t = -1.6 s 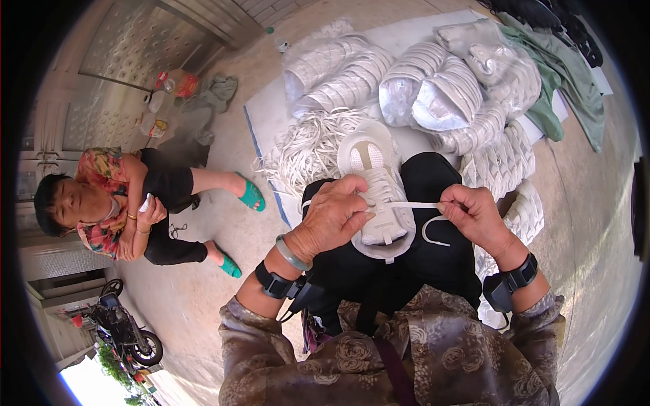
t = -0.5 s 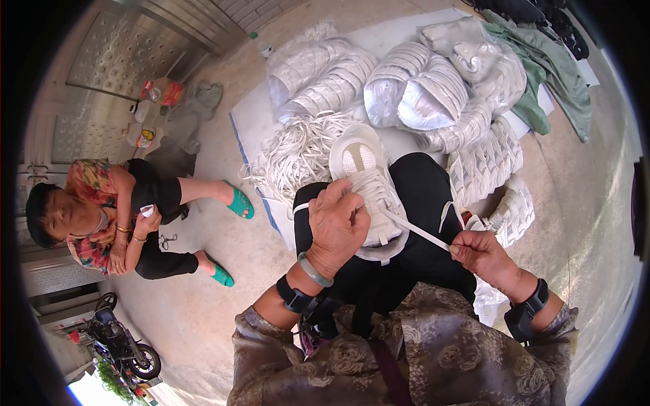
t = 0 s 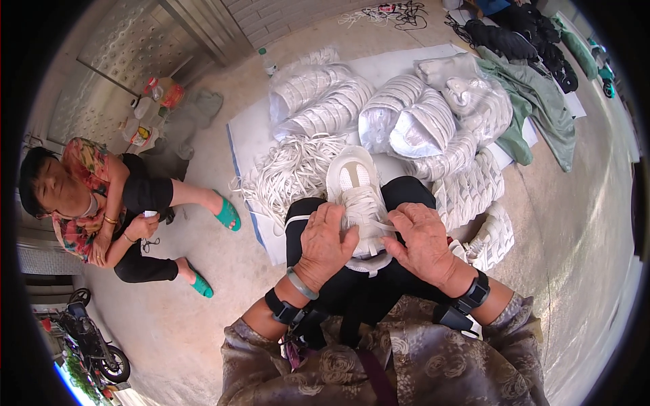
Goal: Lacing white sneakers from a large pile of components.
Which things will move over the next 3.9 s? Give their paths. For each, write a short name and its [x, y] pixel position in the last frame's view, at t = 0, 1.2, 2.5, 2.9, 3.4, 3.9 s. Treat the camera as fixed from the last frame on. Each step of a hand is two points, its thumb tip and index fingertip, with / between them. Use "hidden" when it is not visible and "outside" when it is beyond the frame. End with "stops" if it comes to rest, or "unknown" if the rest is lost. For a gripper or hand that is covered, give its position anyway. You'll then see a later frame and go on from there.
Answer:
left hand: [351, 227]/[341, 212] [352, 230]/[341, 212] [352, 231]/[339, 214] [335, 221]/[336, 213] stops
right hand: [393, 235]/[393, 219] [375, 216]/[374, 216] [377, 215]/[374, 208] [378, 199]/[374, 196] [376, 207]/[362, 204] [375, 201]/[368, 194]

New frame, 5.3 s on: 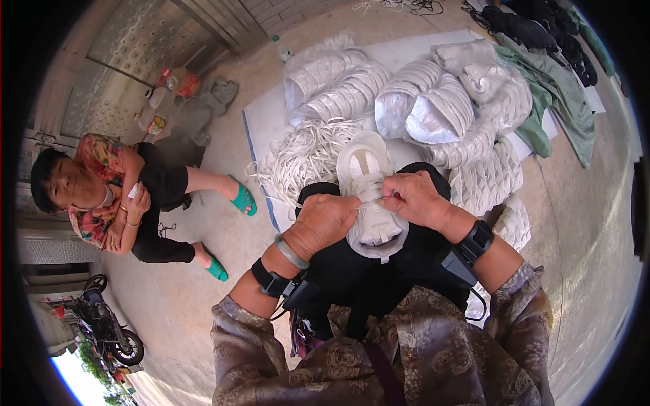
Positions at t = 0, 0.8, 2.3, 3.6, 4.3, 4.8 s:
left hand: [352, 213]/[352, 209] [350, 201]/[345, 209] [292, 227]/[294, 222] [307, 259]/[314, 268] [329, 210]/[337, 212] [335, 212]/[336, 213]
right hand: [386, 204]/[391, 201] [379, 196]/[385, 193] [438, 197]/[430, 188] [420, 249]/[413, 252] [410, 191]/[406, 191] [393, 197]/[398, 197]

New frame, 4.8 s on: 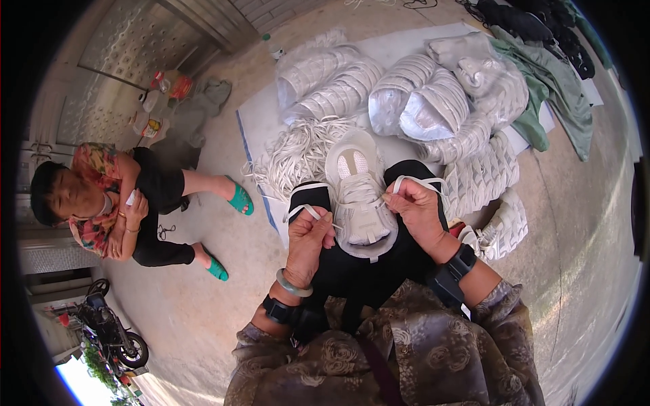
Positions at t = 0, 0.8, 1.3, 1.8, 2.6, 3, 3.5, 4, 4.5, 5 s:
flat white shoelace: [363, 200] [362, 198] [363, 201] [359, 197] [366, 206] [366, 206] [360, 208] [363, 208] [376, 204] [381, 199]
left hand: [328, 215]/[329, 216] [336, 211]/[338, 205] [345, 204]/[341, 204] [357, 234]/[339, 209] [348, 230]/[344, 211] [325, 216]/[317, 207] [327, 205]/[338, 203] [348, 223]/[344, 215] [372, 218]/[372, 213] [373, 210]/[374, 202]
right hand: [385, 199]/[390, 199] [389, 201]/[402, 199] [398, 197]/[401, 196] [374, 221]/[370, 214] [465, 225]/[467, 225] [473, 241]/[471, 233] [401, 228]/[401, 208] [434, 247]/[439, 245] [385, 226]/[389, 197] [392, 217]/[388, 198]

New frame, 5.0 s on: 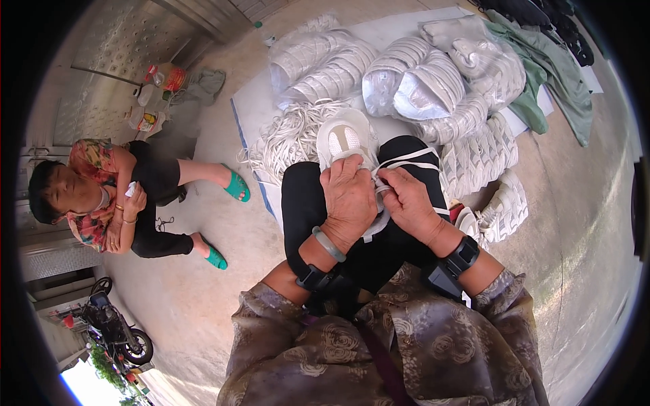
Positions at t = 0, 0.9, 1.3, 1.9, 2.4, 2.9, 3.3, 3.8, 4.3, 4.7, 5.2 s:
flat white shoelace: [374, 175] [358, 184] [356, 185] [358, 191] [361, 189] stops
left hand: [366, 186]/[366, 177] [313, 211]/[306, 196] [329, 205]/[327, 196] [304, 237]/[301, 224] [239, 249]/[238, 245] [306, 248]/[310, 262] [326, 206]/[330, 218] [323, 205]/[330, 203] [329, 208]/[333, 208] [331, 203]/[335, 202] [332, 194]/[330, 196]
right hand: [386, 192]/[381, 173] [390, 175]/[394, 164] [393, 154]/[386, 170] [442, 209]/[441, 191] [523, 184]/[523, 177] [435, 224]/[432, 237] [386, 170]/[381, 165] [391, 174]/[390, 170] [390, 174]/[388, 171] [387, 186]/[390, 183] [393, 181]/[398, 179]

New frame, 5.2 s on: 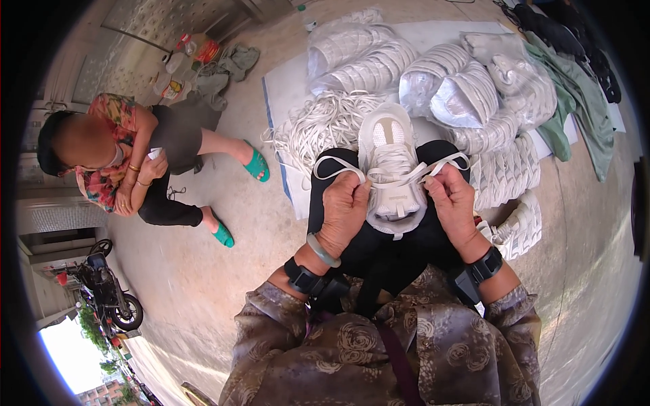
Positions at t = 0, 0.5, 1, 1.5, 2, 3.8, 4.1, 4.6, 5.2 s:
flat white shoelace: [394, 180] [395, 180] [394, 179] [389, 176] [377, 172] [394, 188] [393, 183] stops
left hand: [365, 184]/[363, 185] [366, 185]/[359, 189] [375, 182]/[371, 183] [380, 205]/[370, 179] [369, 199]/[372, 182] [347, 201]/[350, 200] [347, 199]/[347, 200] [367, 194]/[376, 176] [363, 197]/[369, 190]
right hand: [428, 180]/[433, 179] [440, 180]/[439, 181] [441, 182]/[438, 182] [405, 201]/[403, 190] [385, 193]/[386, 189] [453, 197]/[452, 192] [452, 195]/[452, 192] [448, 201]/[448, 194] [448, 193]/[446, 187]

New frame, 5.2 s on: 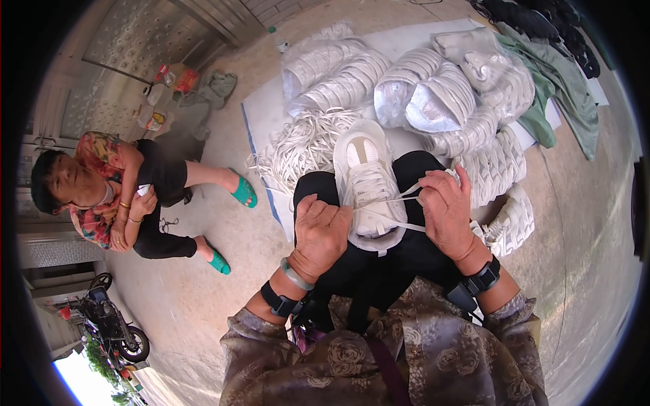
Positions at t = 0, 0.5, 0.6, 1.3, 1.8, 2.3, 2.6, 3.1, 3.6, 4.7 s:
flat white shoelace: [375, 201] [384, 194] [385, 192] [389, 185] [372, 198] [372, 199] [371, 198] [373, 205] stops
left hand: [343, 218]/[348, 211] [385, 222]/[385, 213] [388, 214]/[386, 206] [387, 207]/[388, 201] [270, 271]/[270, 268] [325, 194]/[323, 199] [333, 196]/[331, 193] [346, 200]/[345, 196] [346, 225]/[342, 224] [282, 250]/[275, 256]
right hand: [427, 204]/[424, 198] [402, 225]/[406, 194] [398, 222]/[404, 193] [403, 211]/[400, 195] [401, 220]/[399, 198] [405, 181]/[412, 172] [418, 198]/[423, 193] [455, 218]/[455, 215] [485, 227]/[485, 218] [413, 219]/[407, 225]

